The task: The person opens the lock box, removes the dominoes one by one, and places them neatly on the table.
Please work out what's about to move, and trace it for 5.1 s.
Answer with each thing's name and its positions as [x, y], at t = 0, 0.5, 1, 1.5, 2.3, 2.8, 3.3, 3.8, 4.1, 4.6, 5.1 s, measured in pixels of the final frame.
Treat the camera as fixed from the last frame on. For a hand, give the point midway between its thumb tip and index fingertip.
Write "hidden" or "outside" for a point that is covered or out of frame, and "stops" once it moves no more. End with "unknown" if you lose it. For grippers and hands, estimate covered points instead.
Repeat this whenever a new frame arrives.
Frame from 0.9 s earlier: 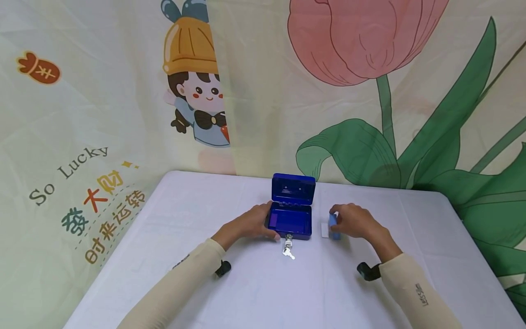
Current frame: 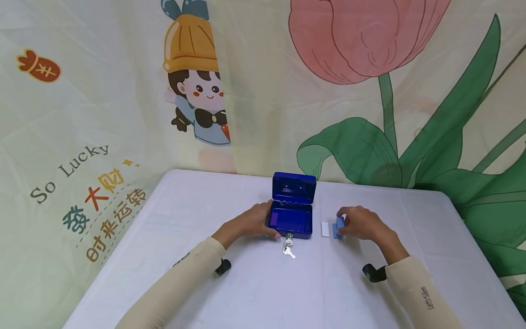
light blue domino: [340, 223] [345, 226] [347, 229] stops
right hand: [322, 224] [328, 228] [329, 232] [328, 233] [285, 217] [263, 216] [261, 218] [259, 218] [259, 217] [262, 217] [265, 217]

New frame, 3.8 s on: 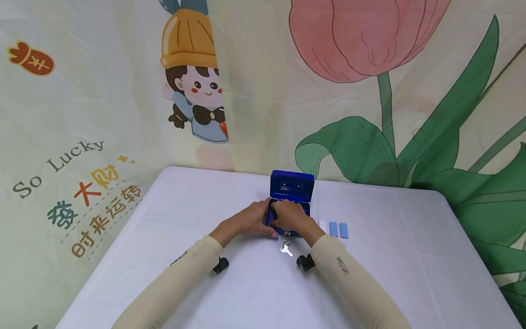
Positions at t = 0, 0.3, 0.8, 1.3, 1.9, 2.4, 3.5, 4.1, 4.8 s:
purple domino: [271, 217] [271, 216] [272, 215] [278, 214] [282, 213] [288, 212] [303, 214] [309, 215] [322, 215]
right hand: [257, 216] [257, 215] [259, 215] [263, 215] [267, 214] [272, 213] [287, 214] [293, 216] [305, 217]

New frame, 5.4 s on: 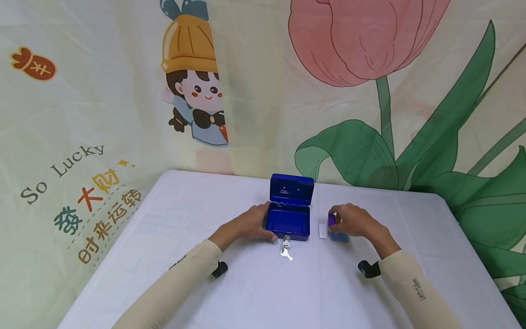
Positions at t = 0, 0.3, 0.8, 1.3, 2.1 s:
purple domino: [332, 220] [338, 221] [345, 225] [352, 229] [356, 234]
right hand: [314, 222] [319, 224] [326, 226] [334, 231] [338, 236]

